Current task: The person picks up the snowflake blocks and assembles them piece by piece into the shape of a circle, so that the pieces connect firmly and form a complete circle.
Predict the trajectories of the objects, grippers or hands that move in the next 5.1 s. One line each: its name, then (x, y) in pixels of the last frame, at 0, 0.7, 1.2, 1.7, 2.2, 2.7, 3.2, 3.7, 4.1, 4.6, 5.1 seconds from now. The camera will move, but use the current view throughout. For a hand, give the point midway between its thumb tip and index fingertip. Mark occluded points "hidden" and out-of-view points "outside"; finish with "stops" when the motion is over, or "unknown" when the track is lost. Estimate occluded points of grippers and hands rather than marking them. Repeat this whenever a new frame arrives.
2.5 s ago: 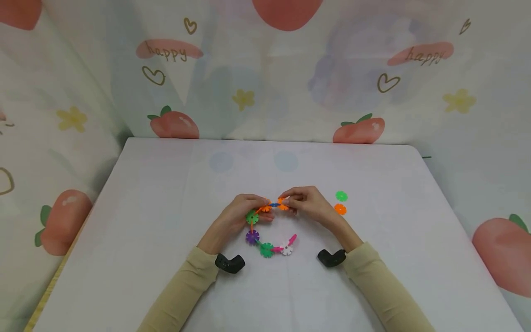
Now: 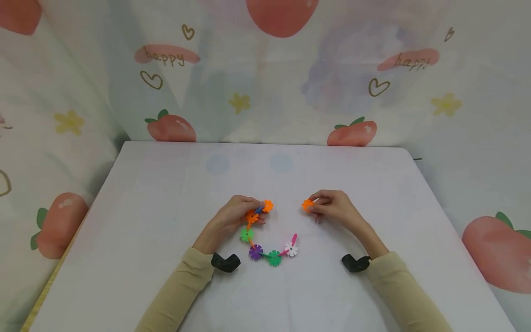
multicolored snowflake block chain: (251, 244) (251, 244) (250, 242) (252, 241) (254, 240) (258, 233) stops
orange snowflake block: (308, 206) (282, 207) (277, 208) (276, 206) (266, 196) (260, 189) (259, 192) stops
light green snowflake block: (336, 196) (336, 196) (336, 196) (336, 196) (336, 197) (336, 198) (336, 198) (320, 194) (297, 188) (275, 189) (267, 193)
right hand: (317, 205) (292, 207) (286, 209) (286, 207) (319, 200) (340, 194) (344, 198) (328, 195) (304, 188) (285, 187) (276, 190)

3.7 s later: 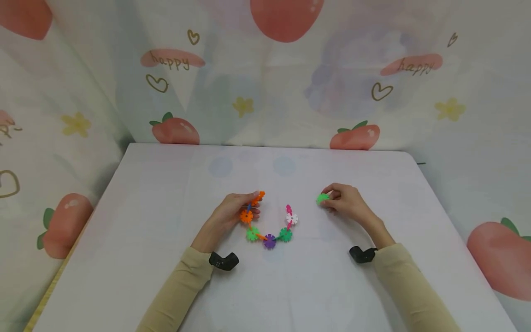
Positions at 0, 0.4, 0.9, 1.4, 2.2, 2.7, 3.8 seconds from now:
multicolored snowflake block chain: (261, 238) (261, 238) (261, 239) (261, 239) (265, 241) (265, 240) (275, 239)
light green snowflake block: (323, 197) (299, 191) (277, 192) (269, 195) stops
right hand: (331, 198) (307, 191) (287, 190) (279, 193) (282, 193) (297, 213) (291, 201)

